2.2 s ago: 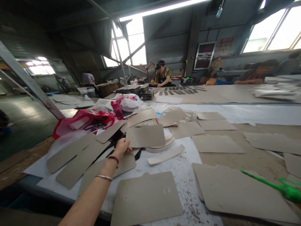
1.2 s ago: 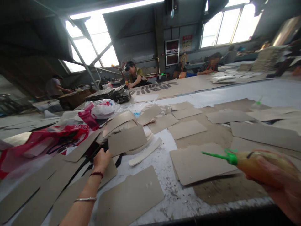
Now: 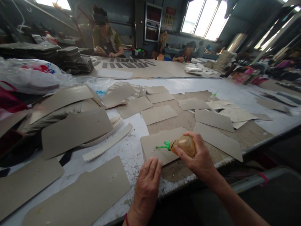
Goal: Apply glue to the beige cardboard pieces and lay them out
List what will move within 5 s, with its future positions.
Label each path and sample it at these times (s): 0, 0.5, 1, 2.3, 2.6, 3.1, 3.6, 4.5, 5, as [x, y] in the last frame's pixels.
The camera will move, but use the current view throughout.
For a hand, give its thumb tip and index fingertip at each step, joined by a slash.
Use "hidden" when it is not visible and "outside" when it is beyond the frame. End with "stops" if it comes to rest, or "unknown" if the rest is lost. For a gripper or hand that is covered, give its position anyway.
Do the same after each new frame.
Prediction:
glue bottle with green nozzle: [183, 147] [209, 149] [215, 145] [234, 153] [223, 156] [175, 148] [175, 146] [207, 137] [211, 136]
left hand: [155, 173]/[161, 162] [150, 176]/[162, 163] [148, 176]/[161, 165] [162, 167]/[167, 158] [167, 174]/[170, 165] [167, 178]/[171, 168] [168, 179]/[170, 168] [163, 176]/[169, 168] unknown
right hand: [177, 147]/[184, 136] [205, 147]/[210, 141] [210, 143]/[217, 136] [230, 149]/[236, 144] [217, 152]/[221, 145] [170, 147]/[176, 137] [171, 145]/[175, 135] [202, 135]/[208, 129] [205, 134]/[211, 129]

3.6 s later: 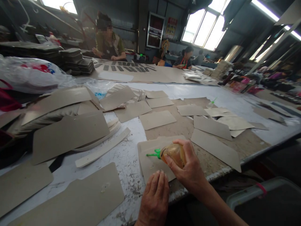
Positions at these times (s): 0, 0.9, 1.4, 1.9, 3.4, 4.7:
glue bottle with green nozzle: [173, 155] [206, 147] [210, 145] [224, 158] [225, 158] [199, 157]
beige cardboard piece: [160, 158] [160, 158] [160, 158] [160, 158] [160, 158] [163, 132]
left hand: [165, 191]/[167, 178] [160, 187]/[166, 177] unknown
right hand: [169, 154]/[174, 144] [200, 144]/[207, 138] [204, 143]/[210, 138] [227, 150]/[223, 150] [230, 150]/[225, 149] [207, 152]/[195, 146]

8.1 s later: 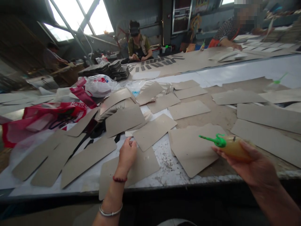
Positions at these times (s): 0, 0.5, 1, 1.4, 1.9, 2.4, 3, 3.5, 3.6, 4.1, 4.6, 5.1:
glue bottle with green nozzle: [236, 148] [228, 146] [225, 145] [224, 145] [223, 144] [223, 144] [222, 145] [222, 145] [219, 143] [238, 150] [227, 147] [213, 143]
beige cardboard piece: [125, 120] [125, 120] [125, 120] [125, 120] [124, 126] stops
beige cardboard piece: [154, 131] [152, 130] [154, 130] [156, 128] [159, 125] stops
beige cardboard piece: [198, 149] [198, 149] [198, 149] [198, 149] [198, 149] [198, 149] [198, 149] [198, 149] [198, 149] [193, 143] stops
left hand: [134, 140]/[133, 137] [135, 131]/[135, 133] [136, 128]/[136, 132] [138, 128]/[139, 130] [140, 126]/[140, 128] [141, 127]/[140, 128] [146, 132]/[143, 132] [143, 134]/[142, 135] [144, 136]/[144, 134] [188, 171]/[196, 163] [185, 159]/[193, 154] [187, 160]/[193, 153]
right hand: [237, 141]/[232, 139] [231, 139]/[228, 137] [228, 139]/[226, 136] [227, 138]/[224, 135] [227, 137]/[224, 135] [227, 137]/[223, 135] [225, 137]/[221, 135] [223, 137]/[220, 135] [224, 136]/[221, 135] [235, 145]/[239, 139] [221, 144]/[229, 137] [207, 143]/[215, 133]

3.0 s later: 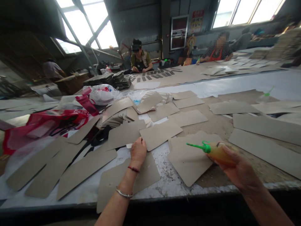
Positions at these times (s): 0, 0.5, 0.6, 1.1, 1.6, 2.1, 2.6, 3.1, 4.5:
glue bottle with green nozzle: [221, 154] [221, 154] [218, 152] [235, 159] [224, 155] [212, 152] [209, 148] [207, 147] [258, 152]
left hand: [147, 140]/[144, 141] [144, 142]/[143, 143] [145, 144]/[145, 143] [189, 181]/[196, 173] [185, 168]/[194, 162] [187, 169]/[193, 161] [187, 168]/[193, 161] [186, 168]/[192, 161] [182, 170]/[193, 163]
right hand: [222, 146]/[219, 144] [220, 146]/[218, 144] [221, 145]/[219, 144] [231, 154]/[236, 148] [218, 152]/[226, 146] [206, 151]/[213, 142] [203, 148]/[210, 139] [202, 146]/[208, 137] [249, 149]/[261, 142]

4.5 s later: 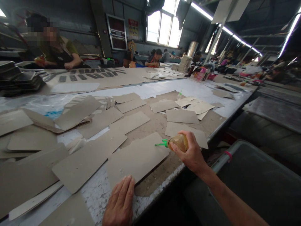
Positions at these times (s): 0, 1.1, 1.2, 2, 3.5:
glue bottle with green nozzle: [178, 144] [180, 149] [172, 150] [150, 152] [177, 139]
left hand: [125, 196]/[134, 181] [133, 196]/[142, 182] [136, 196]/[144, 182] [137, 197]/[143, 183] [132, 192]/[145, 179]
right hand: [173, 143]/[179, 134] [174, 148]/[179, 138] [168, 150]/[173, 140] [145, 152]/[150, 140] [173, 137]/[176, 132]

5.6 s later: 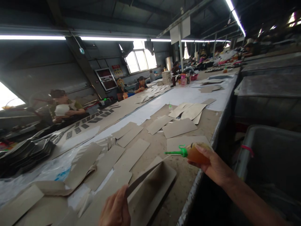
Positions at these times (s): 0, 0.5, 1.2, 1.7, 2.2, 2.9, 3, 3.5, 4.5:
glue bottle with green nozzle: [198, 154] [213, 149] hidden hidden hidden [162, 177] [161, 179] [152, 186] [144, 194]
beige cardboard piece: [145, 175] [140, 142] [141, 108] [152, 117] stops
left hand: [121, 192]/[126, 181] [126, 146]/[127, 143] [137, 108]/[136, 109] [153, 121]/[152, 121] [133, 142]/[133, 140] outside/[140, 215] [141, 225]/[133, 211] outside outside/[139, 222]
right hand: [196, 145]/[194, 146] [212, 140]/[208, 140] unknown

